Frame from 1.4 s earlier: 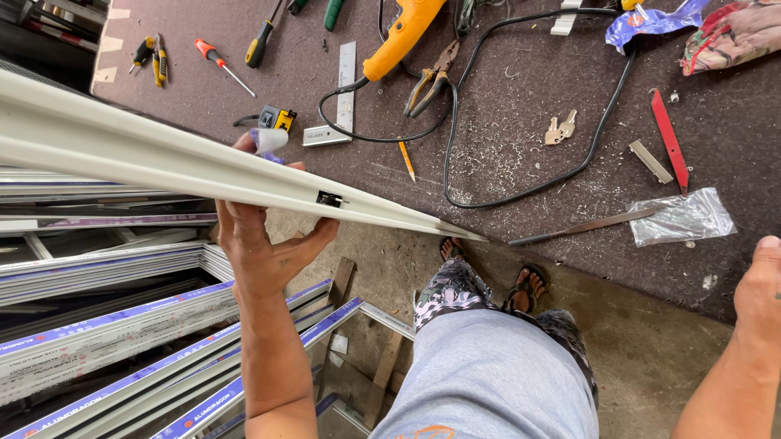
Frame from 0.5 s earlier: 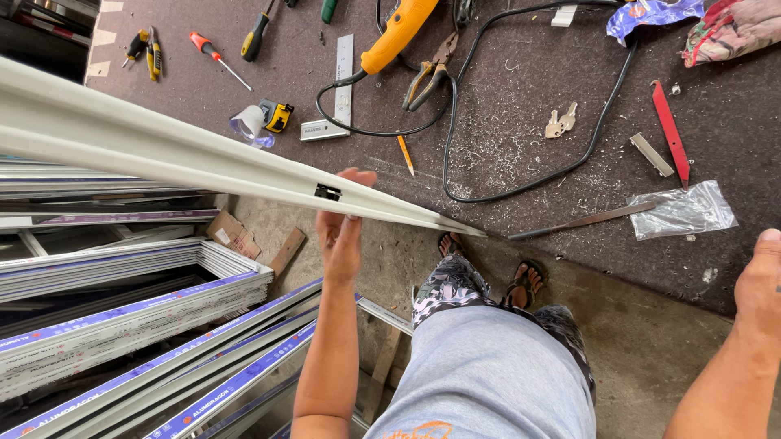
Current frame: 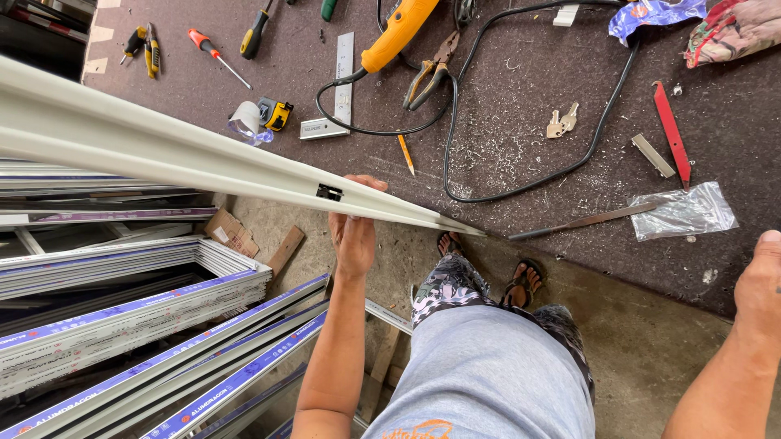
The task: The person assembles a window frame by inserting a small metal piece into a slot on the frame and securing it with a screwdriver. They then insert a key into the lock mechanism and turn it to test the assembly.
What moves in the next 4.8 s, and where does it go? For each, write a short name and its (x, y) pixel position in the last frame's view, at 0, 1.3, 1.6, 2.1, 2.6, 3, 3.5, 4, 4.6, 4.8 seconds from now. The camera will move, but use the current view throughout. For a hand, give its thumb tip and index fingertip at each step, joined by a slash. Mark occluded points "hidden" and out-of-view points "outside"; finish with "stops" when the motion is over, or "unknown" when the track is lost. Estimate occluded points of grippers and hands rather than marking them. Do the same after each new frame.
white aluminum window frame with purple film: (207, 159) (252, 155) (266, 155) (364, 129) (425, 170) (390, 191) (253, 202) (234, 188) (230, 187) (228, 186)
blue and white screwdriver: hidden outside outside outside (419, 369) (364, 386) (359, 376) (309, 402) (296, 411) (288, 423)
left hand: (356, 208)/(365, 188) (360, 235)/(356, 199) (352, 258)/(348, 219) (372, 267)/(355, 215) (372, 236)/(347, 201) (351, 237)/(324, 200) (293, 244)/(190, 200) (260, 254)/(216, 181) (241, 243)/(231, 190) (239, 241)/(230, 193)
right hand: (767, 253)/(757, 259) outside outside outside (382, 395)/(421, 374) (338, 408)/(371, 407) (337, 396)/(363, 397) (287, 428)/(299, 438) outside/(307, 438) outside

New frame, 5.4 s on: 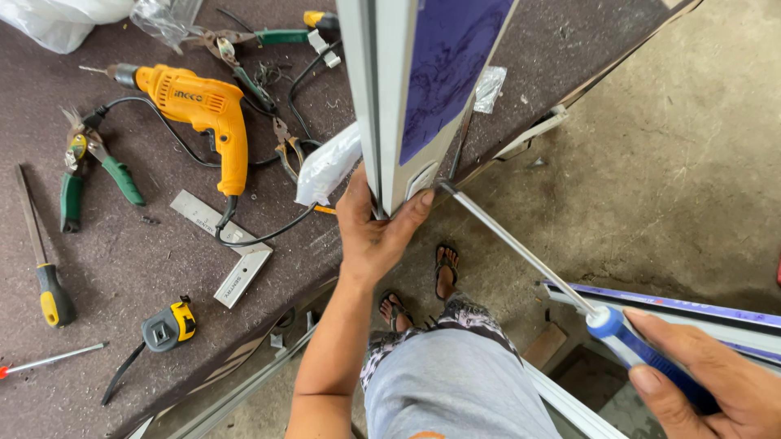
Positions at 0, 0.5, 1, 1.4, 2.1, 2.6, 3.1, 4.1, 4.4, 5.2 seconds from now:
white aluminum window frame with purple film: (417, 110) (377, 141) (378, 144) (377, 146) (378, 149) (376, 158) (395, 159) (413, 137) (392, 112) (387, 124)
blue and white screwdriver: (600, 318) (494, 329) (501, 329) (498, 321) (494, 312) (475, 311) (463, 299) (449, 272) (468, 292) (474, 326)
left hand: (427, 196)/(395, 153) (411, 244)/(391, 208) (409, 240)/(393, 210) (409, 240)/(393, 211) (421, 251)/(391, 207) (418, 239)/(390, 213) (425, 236)/(395, 204) (417, 229)/(396, 213) (416, 220)/(393, 196) (402, 242)/(383, 204)
right hand: (639, 369)/(642, 318) (516, 357)/(505, 324) (537, 338)/(495, 337) (508, 358)/(513, 316) (488, 337)/(492, 293) (477, 332)/(472, 291) (478, 344)/(467, 287) (487, 335)/(463, 272) (481, 323)/(458, 259) (463, 341)/(453, 286)

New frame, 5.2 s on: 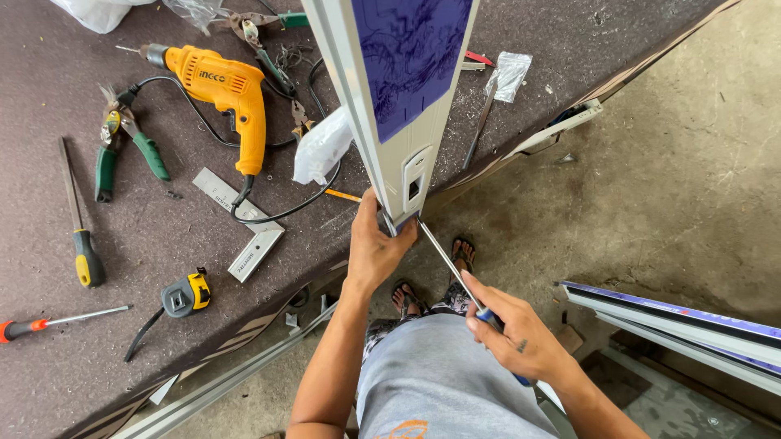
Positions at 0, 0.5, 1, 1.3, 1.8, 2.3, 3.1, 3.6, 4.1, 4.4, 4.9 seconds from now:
white aluminum window frame with purple film: (403, 104) (402, 107) (398, 103) (399, 109) (415, 107) (456, 95) (434, 75) (418, 58) (419, 47) (426, 49) (359, 57)
blue and white screwdriver: (482, 311) (485, 308) (505, 318) (494, 307) (492, 303) (497, 290) (494, 290) (576, 299) (564, 287) (563, 295) (599, 315)
left hand: (413, 224)/(396, 185) (412, 224)/(395, 188) (428, 226)/(400, 196) (424, 224)/(394, 198) (415, 222)/(397, 193) (408, 209)/(395, 183) (405, 209)/(390, 188) (408, 194)/(369, 129) (430, 152)/(402, 109) (441, 148)/(412, 115) (435, 175)/(410, 142)
right hand: (470, 325)/(463, 271) (474, 318)/(461, 272) (499, 298)/(458, 274) (503, 332)/(507, 280) (510, 350)/(508, 300) (504, 338)/(514, 288) (505, 328)/(506, 287) (592, 351)/(612, 310) (572, 333)/(588, 295) (586, 351)/(594, 308) (628, 378)/(681, 326)

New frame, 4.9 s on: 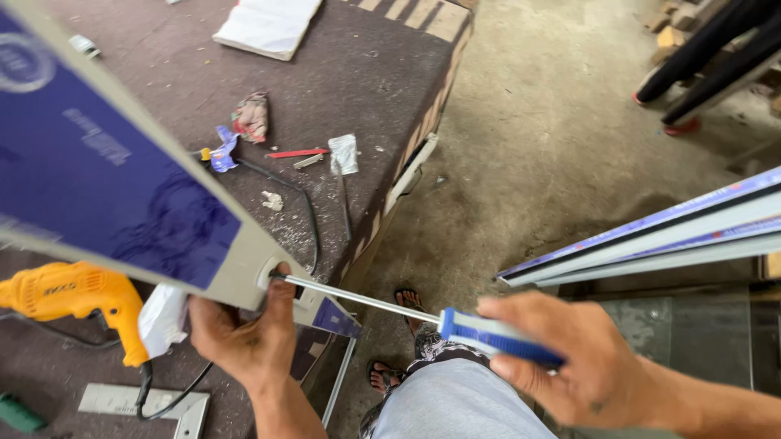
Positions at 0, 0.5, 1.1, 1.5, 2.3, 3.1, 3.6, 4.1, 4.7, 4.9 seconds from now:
white aluminum window frame with purple film: (159, 213) (184, 242) (149, 283) (129, 305) (89, 390) (124, 338) (141, 415) (123, 376) (112, 372) (117, 386)
blue and white screwdriver: (449, 323) (482, 322) (417, 197) (378, 123) (359, 115) (358, 115) (357, 101) (347, 100) stops
small metal latch piece: (309, 161) (309, 161) (309, 161) (309, 161) (309, 161) (309, 161) (309, 161) (290, 174) (264, 222) (262, 217)
left hand: (277, 275)/(239, 260) (297, 277)/(253, 264) (324, 328)/(283, 327) (341, 283)/(277, 280) (313, 286)/(279, 295) (316, 290)/(274, 271) (300, 316)/(273, 318) (319, 289)/(278, 306) (305, 301)/(270, 303) (304, 297)/(278, 294)
right hand: (499, 361)/(496, 302) (526, 323)/(470, 325) (434, 218)/(431, 202) (389, 147)/(391, 133) (382, 147)/(378, 134) (378, 148)/(375, 135) (379, 138)/(379, 117) (296, 186)/(296, 178) (285, 256)/(265, 240) (281, 253)/(264, 235)

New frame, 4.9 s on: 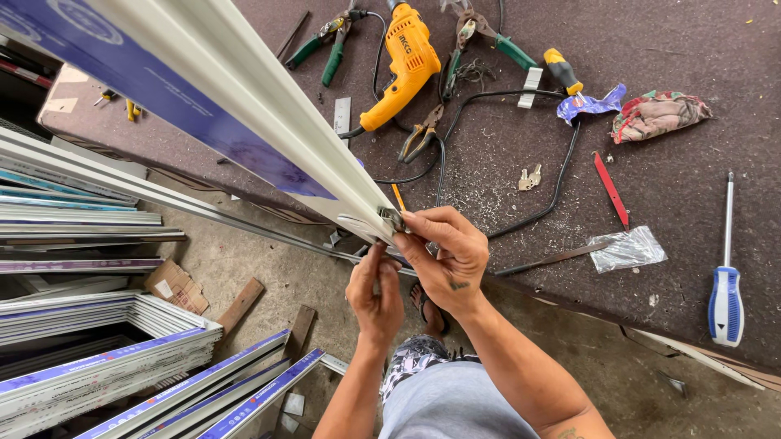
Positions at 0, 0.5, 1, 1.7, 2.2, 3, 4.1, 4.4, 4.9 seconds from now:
white aluminum window frame with purple film: (281, 146) (245, 148) (258, 182) (279, 208) (286, 209) (292, 211) (246, 150) (234, 156) (247, 190)
small metal latch piece: (393, 219) (395, 213) (407, 207) (409, 212) (414, 211) (421, 213) hidden hidden hidden
left hand: (385, 262)/(378, 237) (389, 258)/(386, 240) (376, 259)/(312, 234) (402, 235)/(318, 217) (406, 234)/(326, 213) (406, 238)/(314, 212) (405, 251)/(392, 229) (407, 253)/(386, 229) (407, 251)/(388, 236)
right hand: (400, 236)/(405, 216) (400, 236)/(404, 214) (413, 232)/(412, 206) (419, 236)/(414, 212) (419, 232)/(418, 209) (419, 239)/(434, 198) (401, 228)/(399, 200) (403, 235)/(398, 198) (415, 231)/(406, 200)

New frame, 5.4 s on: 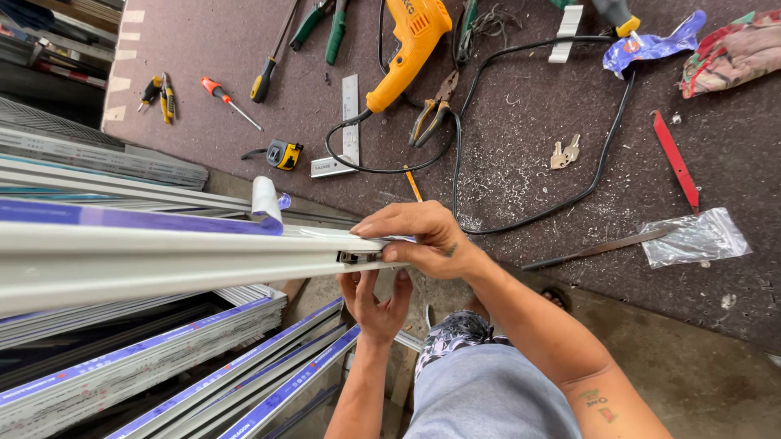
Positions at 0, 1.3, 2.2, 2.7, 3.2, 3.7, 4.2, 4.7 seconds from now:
white aluminum window frame with purple film: (207, 256) (306, 180) (210, 238) (212, 236) (215, 241) (217, 245) (216, 245) (224, 237)
small metal latch piece: (362, 256) (380, 240) (367, 252) stops
left hand: (401, 272)/(371, 258) (391, 250)/(377, 227) (352, 253)/(275, 264) (349, 258)/(286, 258) (353, 255)/(308, 260) (355, 256)/(310, 254) (354, 255)/(310, 255) (353, 248)/(304, 259)

